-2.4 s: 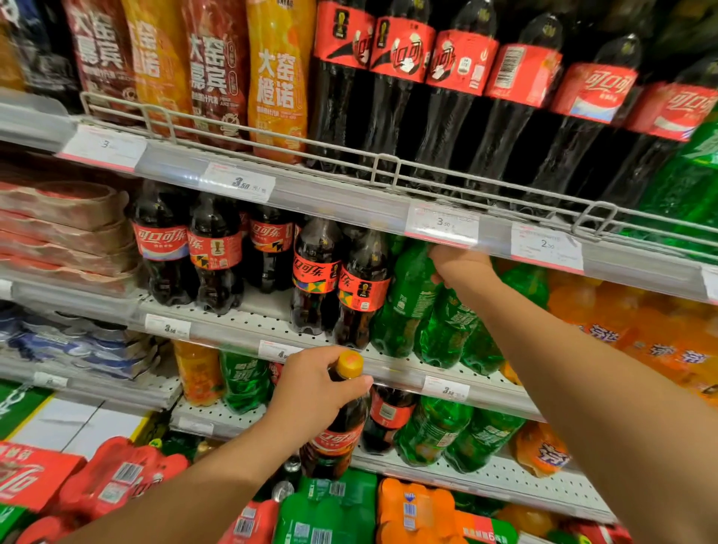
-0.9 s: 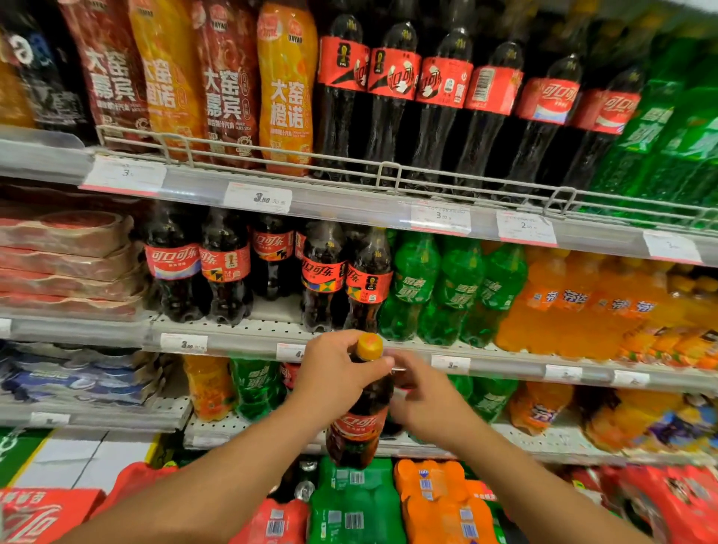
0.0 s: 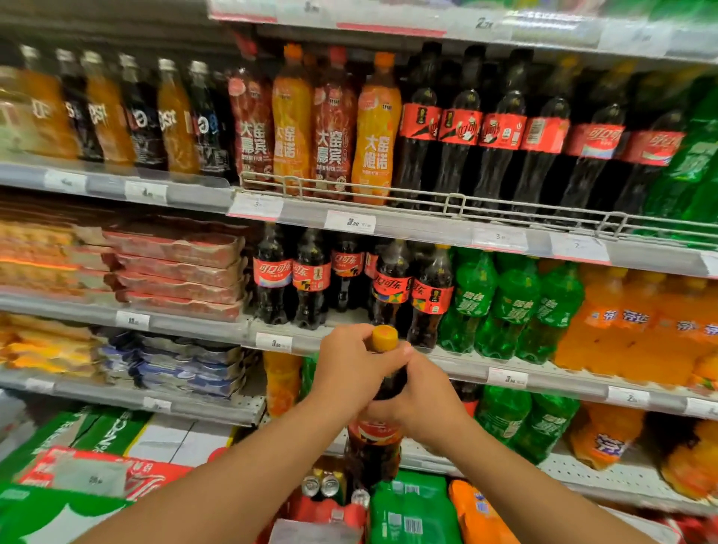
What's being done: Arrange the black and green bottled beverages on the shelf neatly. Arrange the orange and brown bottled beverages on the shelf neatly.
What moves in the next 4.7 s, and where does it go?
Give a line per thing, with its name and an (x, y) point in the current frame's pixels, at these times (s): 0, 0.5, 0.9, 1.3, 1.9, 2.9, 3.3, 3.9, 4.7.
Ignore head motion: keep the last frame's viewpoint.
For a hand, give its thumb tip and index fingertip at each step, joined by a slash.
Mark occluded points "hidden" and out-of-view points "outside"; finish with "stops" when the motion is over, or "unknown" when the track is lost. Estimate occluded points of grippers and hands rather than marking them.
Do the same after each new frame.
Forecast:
cola bottle with yellow cap and red label: (376, 417) (339, 310) (349, 291) (353, 293) (357, 298) stops
left hand: (409, 347)/(399, 354) (260, 246)/(272, 197) (254, 255)/(276, 216) (246, 250)/(273, 218) (249, 247)/(273, 216) (247, 243)/(272, 216) (248, 244)/(272, 217) (249, 232)/(269, 219) (250, 112)/(252, 96)
right hand: (354, 409)/(367, 360) (293, 308)/(314, 261) (315, 284)/(328, 244) (324, 278)/(348, 245) (332, 265)/(362, 255) unknown

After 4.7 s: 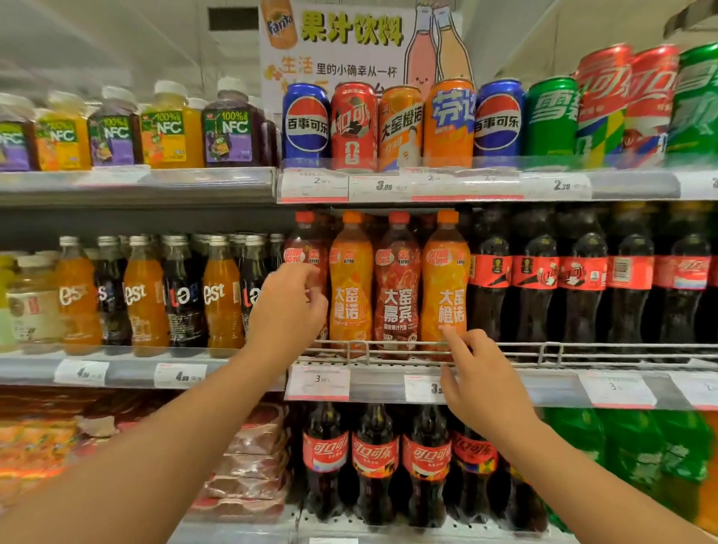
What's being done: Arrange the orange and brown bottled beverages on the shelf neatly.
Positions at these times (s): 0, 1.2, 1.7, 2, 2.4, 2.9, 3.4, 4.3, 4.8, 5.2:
orange Dayao soda bottle: (351, 286) (352, 302) (351, 294) (355, 285) (363, 268) (421, 328) (428, 335) (344, 266) (337, 281) (339, 280)
brown Dayao soda bottle with red cap: (304, 256) (304, 256) (304, 256) (304, 256) (304, 256) (304, 256) (304, 256) (290, 284) (280, 278) (273, 297)
left hand: (316, 284)/(316, 266) (365, 252)/(359, 210) (369, 248)/(368, 227) (384, 273)/(378, 240) (392, 288)/(387, 249) (458, 321)/(450, 270) (348, 270)/(346, 251) (300, 293)/(299, 241) (291, 271)/(291, 213) (290, 280)/(294, 228)
right hand: (444, 374)/(445, 332) (443, 378)/(448, 333) (442, 380)/(446, 335) (442, 380)/(446, 335) (391, 357)/(411, 302) (402, 375)/(419, 336) (399, 355)/(432, 313) (317, 291)/(363, 230) (317, 291)/(356, 248) (322, 295)/(350, 226)

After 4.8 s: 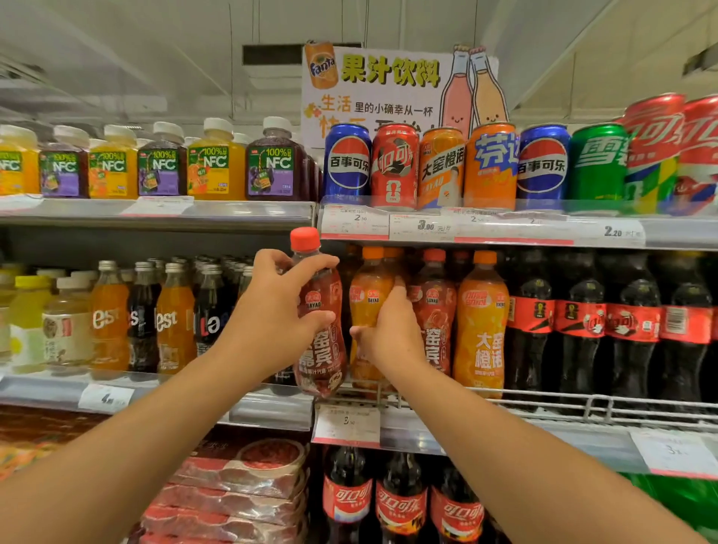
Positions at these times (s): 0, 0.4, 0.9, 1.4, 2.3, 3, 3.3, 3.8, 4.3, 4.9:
orange Dayao soda bottle: (369, 317) (372, 317) (358, 354) stops
brown Dayao soda bottle with red cap: (317, 316) (304, 337) (313, 365) (362, 386) (382, 424) (136, 432) (113, 440) (123, 429) (153, 426) (329, 419)
orange Dayao soda bottle: (482, 325) (482, 325) (482, 325) (493, 337) (569, 328) (237, 309) (270, 306) (309, 319) (326, 321) (330, 303)
left hand: (329, 309)/(333, 251) (329, 320)/(337, 266) (343, 342)/(348, 293) (387, 355)/(390, 298) (416, 398)/(387, 321) (238, 408)/(221, 341) (209, 421)/(203, 355) (208, 415)/(201, 349) (226, 416)/(221, 345) (379, 404)/(360, 331)
right hand: (348, 327)/(389, 283) (354, 331)/(386, 262) (410, 315)/(415, 277) (454, 306)/(495, 268) (523, 301)/(555, 245) (275, 286)/(310, 235) (286, 290)/(321, 241) (303, 292)/(336, 273) (308, 294)/(351, 264) (361, 418)/(357, 355)

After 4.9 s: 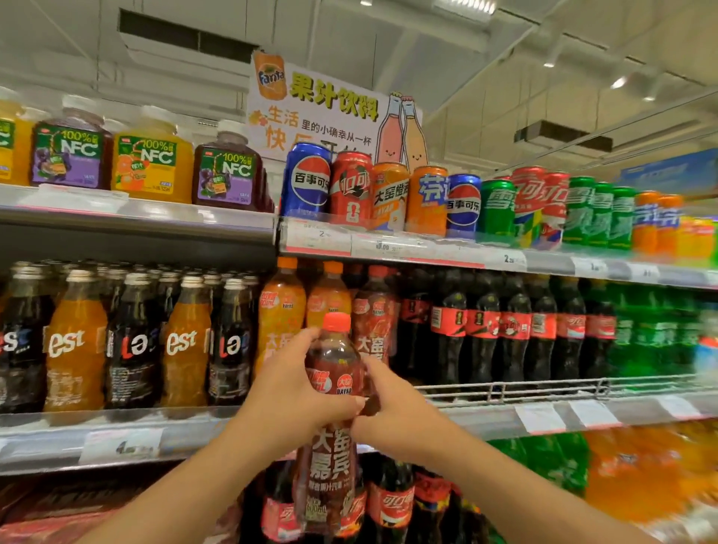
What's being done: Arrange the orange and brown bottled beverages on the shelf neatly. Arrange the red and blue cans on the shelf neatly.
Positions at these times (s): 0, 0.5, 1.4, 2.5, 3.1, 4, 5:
brown Dayao soda bottle with red cap: (329, 426) (462, 340) (418, 335) (413, 341) stops
red Coca-Cola can: (351, 188) (351, 188) (351, 188) (351, 188) (359, 187) (378, 167) (380, 247)
left hand: (363, 408)/(343, 342) (454, 304)/(437, 259) (361, 298)/(383, 233) (365, 296)/(379, 234) (378, 197)/(363, 140) (419, 197)/(384, 139) (413, 250)/(387, 224)
right hand: (342, 424)/(331, 365) (455, 352)/(464, 298) (401, 330)/(425, 284) (461, 255)/(461, 241) (464, 255)/(460, 243) (461, 257)/(457, 246) (454, 174)/(464, 182)

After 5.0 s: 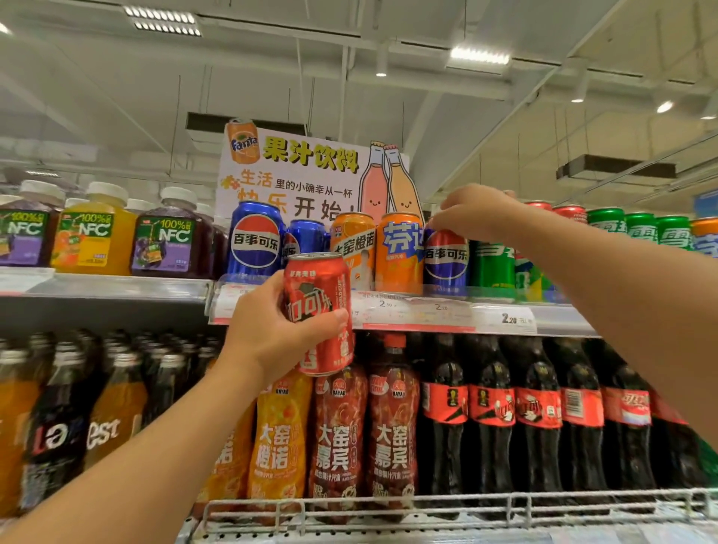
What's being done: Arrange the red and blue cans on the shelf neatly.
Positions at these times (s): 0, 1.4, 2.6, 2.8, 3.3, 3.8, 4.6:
red Coca-Cola can: (319, 313) (206, 308) (142, 303) (142, 305) (151, 305) (353, 321) (488, 219)
blue Pepsi can: (447, 258) (360, 240) (307, 246) (308, 248) (305, 242) stops
left hand: (345, 319)/(324, 285) (238, 314)/(219, 278) (159, 303)/(170, 272) (157, 302)/(167, 272) (176, 309)/(172, 273) (382, 378)/(361, 299) (382, 367)/(381, 294)
right hand: (429, 219)/(446, 227) (334, 217)/(348, 202) (283, 224)/(307, 216) (283, 227)/(306, 211) (163, 256)/(192, 223) (303, 319)/(345, 283) (471, 182)/(478, 178)

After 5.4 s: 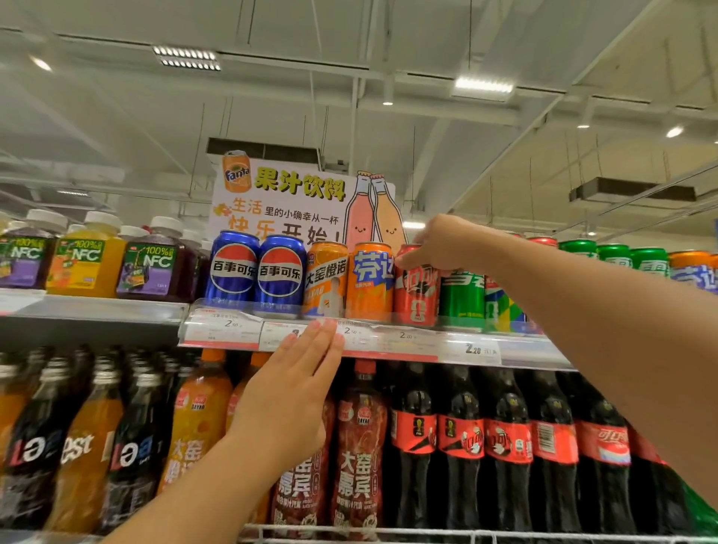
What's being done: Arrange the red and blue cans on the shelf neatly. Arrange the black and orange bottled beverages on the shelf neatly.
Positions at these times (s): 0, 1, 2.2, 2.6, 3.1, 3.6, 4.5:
left hand: (322, 393)/(337, 325) (318, 396)/(345, 324) (54, 380)/(94, 297) (1, 409)/(72, 309) outside/(21, 279) outside outside
right hand: (394, 261)/(418, 258) (361, 388)/(357, 330) (117, 377)/(141, 299) (132, 381)/(150, 306) (30, 374)/(48, 291) (46, 378)/(56, 303) (80, 377)/(56, 304)

